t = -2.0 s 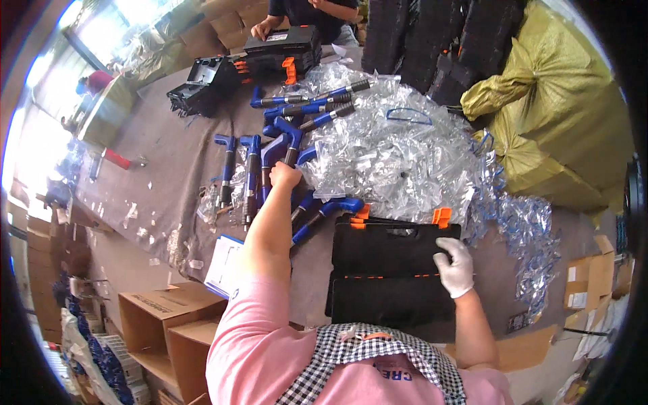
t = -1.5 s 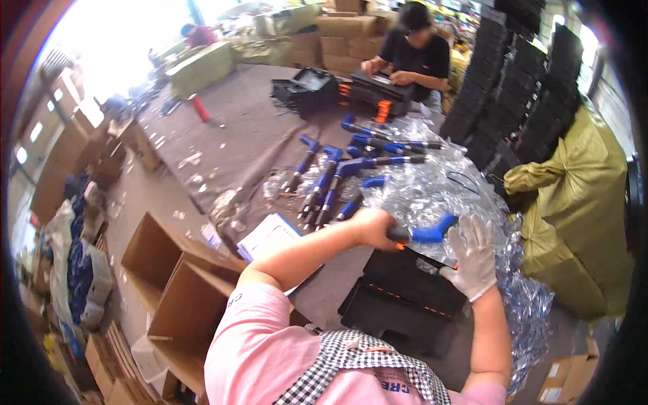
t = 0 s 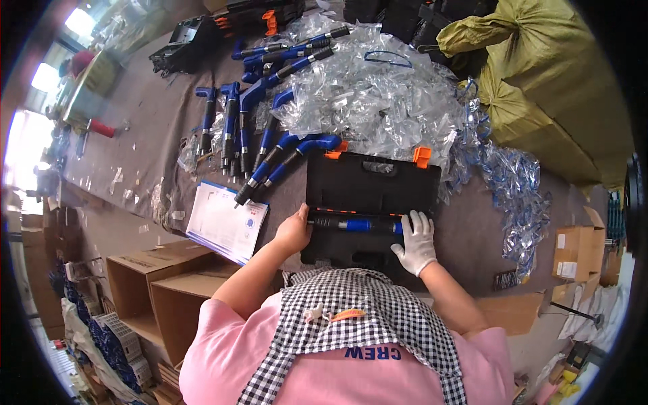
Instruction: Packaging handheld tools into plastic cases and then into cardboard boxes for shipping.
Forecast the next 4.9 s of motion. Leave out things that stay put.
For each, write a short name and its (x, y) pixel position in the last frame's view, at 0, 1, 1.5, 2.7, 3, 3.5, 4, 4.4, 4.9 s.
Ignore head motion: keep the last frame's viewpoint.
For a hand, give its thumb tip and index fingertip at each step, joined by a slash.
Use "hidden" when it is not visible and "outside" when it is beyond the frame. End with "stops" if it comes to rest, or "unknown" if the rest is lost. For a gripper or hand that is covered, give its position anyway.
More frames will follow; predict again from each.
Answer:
small clear bag of parts: hidden (335, 247) (338, 241) (322, 247) stops
safety glasses in clear wrapper: hidden hidden (491, 207) (371, 241) (357, 242) stops
left hand: (309, 226)/(305, 205) (320, 258)/(317, 252) (322, 244)/(323, 238) (355, 250)/(353, 241) (260, 245)/(233, 221) (233, 224)/(228, 229) (233, 221)/(232, 227) (258, 250)/(247, 242) (262, 246)/(245, 232)
right hand: (395, 245)/(406, 214) (447, 170)/(458, 175) (486, 207)/(486, 204) (395, 245)/(383, 227) (406, 242)/(400, 218) (401, 234)/(396, 219) (404, 231)/(401, 218) stops

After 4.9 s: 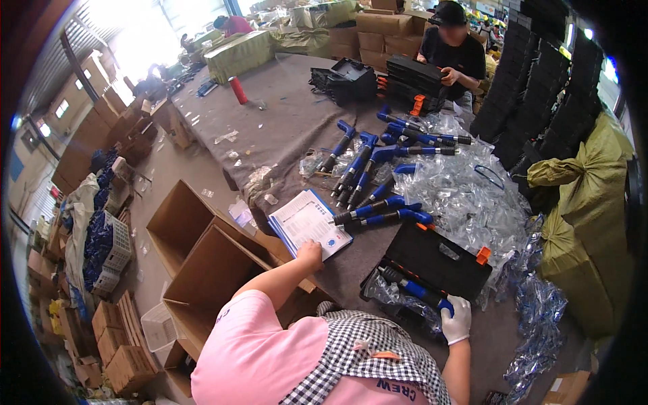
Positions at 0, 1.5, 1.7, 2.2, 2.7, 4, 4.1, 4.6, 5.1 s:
safety glasses in clear wrapper: (405, 303) (392, 297) stops
white and blue instruction sheet: (310, 226) (312, 227) (316, 223) (316, 223) (316, 223) (315, 225) (314, 224) (402, 252) (436, 278)
left hand: (321, 268)/(315, 250) (310, 248)/(310, 246) (358, 266)/(356, 261) (358, 335)/(366, 333) (292, 252)/(305, 237) (291, 245)/(292, 243) (284, 246)/(283, 242) (379, 293)/(382, 288) (428, 295)/(437, 275)
right hand: (446, 310)/(450, 299) (398, 304)/(398, 292) (406, 305)/(407, 294) (418, 303)/(421, 292) (412, 308)/(416, 297) (406, 302)/(407, 290) (404, 298)/(405, 287) (424, 265)/(406, 264) (452, 298)/(449, 305)

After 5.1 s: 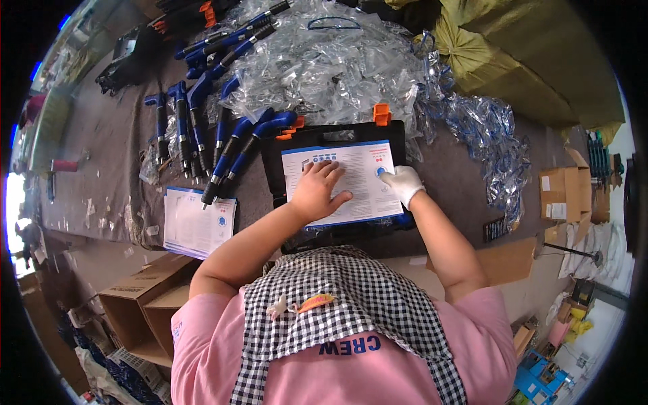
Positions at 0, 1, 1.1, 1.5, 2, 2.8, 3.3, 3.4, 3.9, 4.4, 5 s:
black plastic case with orange latches: (339, 185) (343, 188) (349, 197) (350, 206) (349, 212) (347, 207) (342, 199) (343, 204) (142, 361) (257, 295) (254, 294)
white and blue instruction sheet: (341, 183) (345, 190) (347, 197) hidden hidden hidden hidden hidden hidden hidden hidden
left hand: (348, 197)/(342, 169) (313, 150)/(305, 136) (314, 173)/(307, 155) (328, 243)/(323, 209) (336, 263)/(321, 223) (302, 237)/(307, 201) (354, 226)/(345, 218) (354, 225)/(347, 216) (171, 373)/(168, 374) (243, 312)/(242, 313) (234, 286)/(234, 288)
right hand: (378, 173)/(381, 181) (364, 206)/(359, 196) (363, 207)/(359, 196) (361, 205)/(359, 189) (393, 235)/(391, 191) (393, 221)/(382, 192) (426, 212)/(434, 190) (417, 216)/(424, 194) (396, 202)/(394, 186) (302, 225)/(296, 216) (327, 234)/(321, 225)

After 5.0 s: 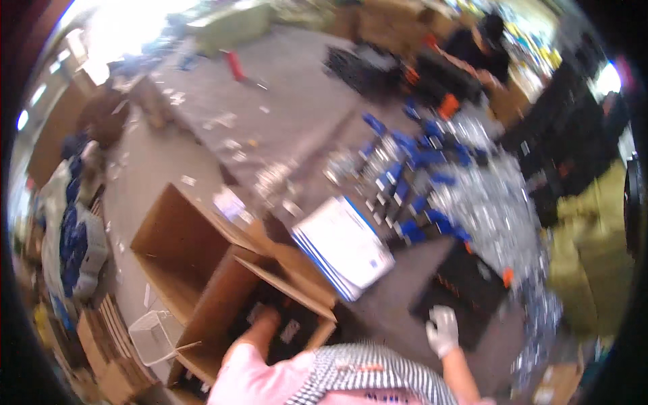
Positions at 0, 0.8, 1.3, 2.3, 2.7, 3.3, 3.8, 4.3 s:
blue and black nail gun: (413, 226) (394, 215) (447, 277) (442, 304) stops
small clear bag of parts: hidden hidden hidden hidden (430, 193) (407, 296) (410, 302) (408, 303)
safety glasses in clear wrapper: hidden hidden hidden hidden hidden (506, 279) (505, 305) (435, 314)
left hand: (278, 310)/(272, 311) (386, 234)/(380, 217) (431, 276)/(434, 265) (431, 259)/(426, 246) (426, 208)/(424, 202) (388, 320)/(390, 316) (402, 310)/(399, 308) (405, 311)/(401, 309)
right hand: (430, 324)/(433, 315) (481, 326)/(488, 316) (458, 269)/(455, 271) (453, 323)/(471, 305) (484, 330)/(495, 326) (500, 288)/(503, 289) (503, 312)/(503, 311) (459, 324)/(457, 317)

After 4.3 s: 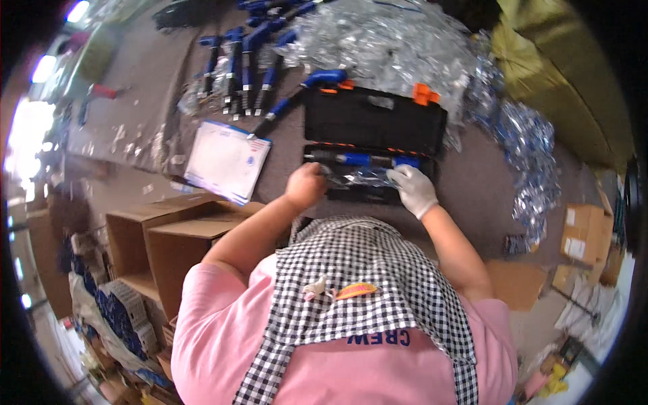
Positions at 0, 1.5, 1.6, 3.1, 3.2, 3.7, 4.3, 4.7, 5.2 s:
black plastic case with orange latches: (372, 148) (372, 148) (372, 148) (371, 171) (374, 173) (370, 174) stops
safety glasses in clear wrapper: (361, 178) (346, 181) (346, 181) hidden hidden hidden hidden hidden hidden
white and blue instruction sheet: (228, 161) (289, 158) (302, 156) hidden hidden hidden hidden hidden hidden
left hand: (326, 186)/(321, 186) (318, 168)/(314, 171) (335, 172)/(330, 174) (335, 192)/(340, 164) (337, 198)/(343, 172) (333, 211)/(333, 184) (321, 202)/(342, 165) (318, 189)/(338, 161) (364, 186)/(365, 181)
right hand: (401, 181)/(393, 174) (335, 167)/(335, 158) (336, 156)/(333, 155) (374, 174)/(375, 158) (376, 175)/(377, 160) (431, 238)/(434, 239) (409, 207)/(408, 168) (411, 204)/(408, 166) (402, 210)/(408, 172)

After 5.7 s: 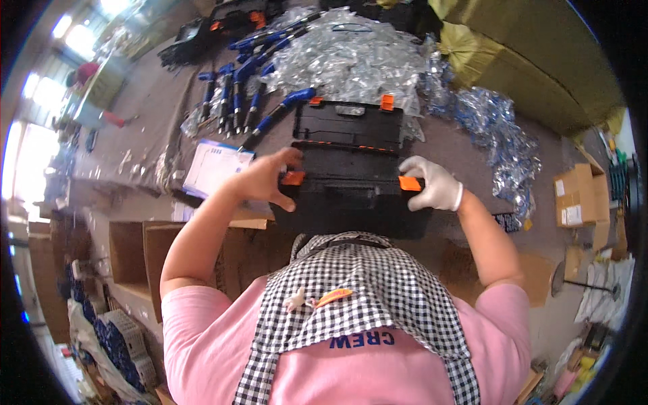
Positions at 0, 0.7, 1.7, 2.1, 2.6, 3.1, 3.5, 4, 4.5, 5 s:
black plastic case with orange latches: (351, 205) (361, 222) (143, 277) (240, 269) (237, 275) hidden hidden hidden hidden hidden
blue and black nail gun: (271, 118) (271, 118) (271, 118) (271, 118) (271, 118) (274, 118) (326, 119) (347, 158) (357, 172) (359, 177)
small clear bag of parts: (191, 124) (191, 124) (191, 124) (191, 124) (191, 124) (191, 124) (191, 124) (191, 124) (193, 125) (215, 156)
left hand: (289, 207)/(301, 155) (314, 224)/(316, 195) (156, 285)/(161, 291) (252, 269)/(250, 270) (202, 246)/(204, 250) (276, 121)/(271, 115) (344, 121)/(344, 119) (306, 159)/(304, 134) (202, 132)/(183, 141) (220, 183)/(219, 176)
right hand: (412, 207)/(403, 171) (411, 217)/(409, 197) (225, 214)/(210, 184) (252, 196)/(239, 185) (319, 200)/(317, 188) (373, 206)/(371, 196) (395, 139)/(407, 117) (371, 166)/(374, 152) (380, 185)/(392, 159) (386, 187)/(395, 161)

